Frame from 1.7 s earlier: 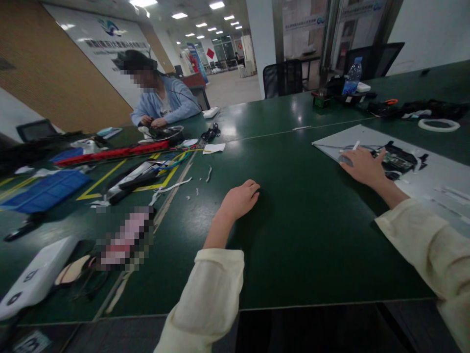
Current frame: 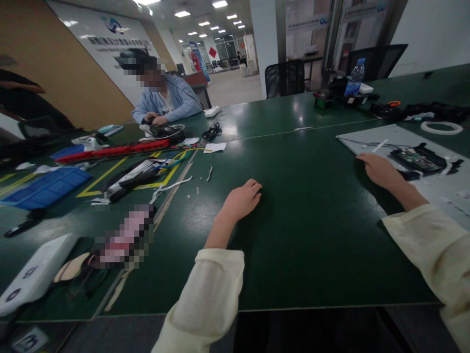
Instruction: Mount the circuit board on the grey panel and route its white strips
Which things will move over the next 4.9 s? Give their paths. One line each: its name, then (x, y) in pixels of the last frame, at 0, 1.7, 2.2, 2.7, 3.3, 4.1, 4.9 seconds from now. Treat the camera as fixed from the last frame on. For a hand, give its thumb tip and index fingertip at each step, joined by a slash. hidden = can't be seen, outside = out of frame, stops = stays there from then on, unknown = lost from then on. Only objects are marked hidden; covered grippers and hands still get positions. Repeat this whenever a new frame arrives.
green circuit board in black bracket: (418, 160) hidden (412, 150) (387, 155) (335, 167) (312, 189) (311, 190)
left hand: (259, 195)/(262, 189) (260, 195)/(262, 189) (260, 195)/(262, 189) (259, 195)/(262, 189) (252, 173)/(255, 170) (268, 184)/(272, 190) (267, 181)/(269, 184)

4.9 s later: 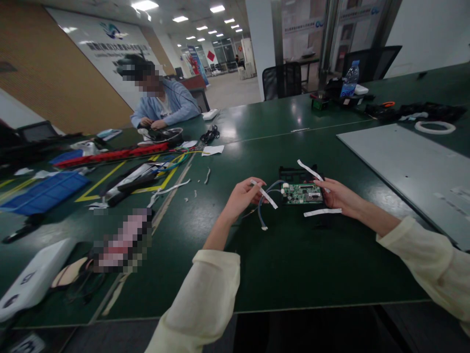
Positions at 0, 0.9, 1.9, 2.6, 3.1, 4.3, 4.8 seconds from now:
grey metal panel: (417, 173) (417, 173) (421, 174) (411, 175) (383, 182) (354, 183) (345, 185)
green circuit board in black bracket: (302, 192) (304, 198) (296, 216) (297, 217) (296, 217) (267, 232) (267, 232)
left hand: (263, 184)/(265, 186) (264, 183)/(263, 172) (278, 207)/(279, 202) (278, 206)/(280, 201) (278, 206)/(280, 201) (268, 181)/(266, 172) (251, 174)/(241, 171)
right hand: (315, 185)/(312, 181) (312, 186)/(309, 186) (358, 166)/(372, 159) (352, 176)/(355, 167) (335, 202)/(326, 185) (398, 174)/(413, 162) unknown

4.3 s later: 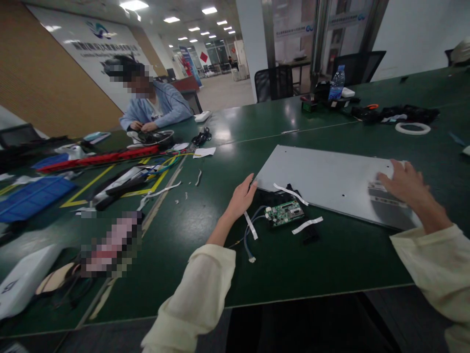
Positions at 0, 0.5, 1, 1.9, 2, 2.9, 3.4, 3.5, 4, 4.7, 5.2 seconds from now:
grey metal panel: (338, 182) (330, 185) (306, 189) (297, 192) (297, 192) (298, 192) (299, 192) (300, 193) (297, 191) (296, 194) (291, 208)
green circuit board in black bracket: (284, 212) (284, 212) (284, 212) (284, 212) (284, 212) (252, 218) (263, 213) (269, 207) (292, 187) (291, 212) (291, 212)
left hand: (256, 183)/(255, 174) (240, 177)/(231, 174) (233, 177)/(222, 171) (221, 186)/(219, 187) (221, 188)/(220, 191) (243, 233)/(249, 200) (257, 231)/(264, 190) (262, 226)/(269, 186) (284, 195)/(286, 169) (233, 180)/(225, 175) (231, 202)/(219, 190)

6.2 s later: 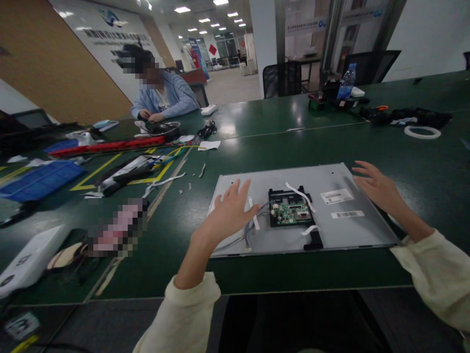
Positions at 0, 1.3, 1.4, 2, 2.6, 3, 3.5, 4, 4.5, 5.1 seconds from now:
green circuit board in black bracket: (290, 210) (291, 200) (291, 200) (286, 184) (285, 187) (287, 191) (287, 195) (283, 189) stops
white tape strip: (310, 229) (310, 229) (310, 229) (310, 229) (298, 199) (303, 200) (300, 193) (298, 193) (294, 194) (295, 197)
left hand: (258, 205)/(249, 182) (288, 218)/(295, 188) (286, 217)/(295, 188) (285, 203)/(283, 168) (283, 204)/(283, 172) (286, 210)/(289, 180) (286, 214)/(289, 183) (298, 201)/(307, 197) (299, 200)/(301, 206) (298, 203)/(301, 210)
right hand: (355, 178)/(355, 162) (354, 179)/(353, 166) (354, 178)/(354, 163) (306, 191)/(298, 206) (310, 197)/(314, 204) (308, 202)/(313, 208) (317, 193)/(321, 200) (312, 201)/(313, 207) (307, 201)/(310, 207) (304, 207)/(303, 210)

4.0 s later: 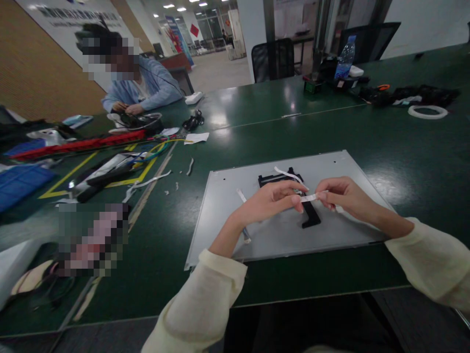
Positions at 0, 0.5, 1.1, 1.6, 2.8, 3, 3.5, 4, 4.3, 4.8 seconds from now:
white tape strip: (308, 198) (301, 196) (301, 199) (322, 146) (309, 145) (307, 146) (304, 145) (300, 147) (301, 146) (288, 157)
left hand: (303, 201)/(312, 194) (302, 198)/(304, 204) (301, 201)/(304, 208) (274, 176)/(277, 165) (281, 185)/(282, 165) (281, 183)/(283, 164) (278, 183)/(287, 164) (279, 183)/(287, 166) (279, 184)/(289, 170) (278, 184)/(290, 172)
right hand: (317, 199)/(319, 204) (311, 197)/(314, 204) (308, 205)/(307, 208) (314, 179)/(319, 154) (308, 189)/(309, 159) (307, 189)/(307, 159) (307, 187)/(306, 157) (307, 188)/(304, 158) (311, 188)/(304, 158) (313, 187)/(301, 165)

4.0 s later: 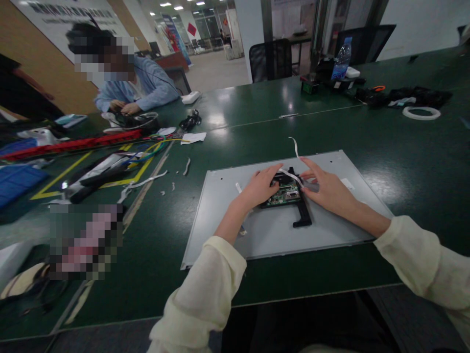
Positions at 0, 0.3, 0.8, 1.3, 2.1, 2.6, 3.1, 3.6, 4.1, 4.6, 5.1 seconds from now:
white tape strip: (295, 147) (296, 146) (283, 157) (299, 146) (300, 147) (300, 150) (296, 154) (293, 189) (301, 198) stops
left hand: (276, 183)/(283, 166) (276, 184)/(285, 170) (275, 185)/(287, 172) (275, 184)/(286, 172) (275, 184)/(286, 171) (276, 183)/(287, 173) (275, 183)/(285, 172) (281, 177)/(287, 176) (298, 199)/(296, 204) (298, 200)/(292, 210) (294, 200)/(291, 207)
right hand: (304, 188)/(300, 158) (307, 188)/(301, 158) (309, 187)/(297, 165) (312, 184)/(305, 158) (309, 188)/(303, 160) (310, 188)/(303, 162) (310, 189)/(301, 168) (310, 188)/(304, 195) (307, 200)/(308, 201) (309, 197)/(316, 206) (310, 198)/(312, 205)

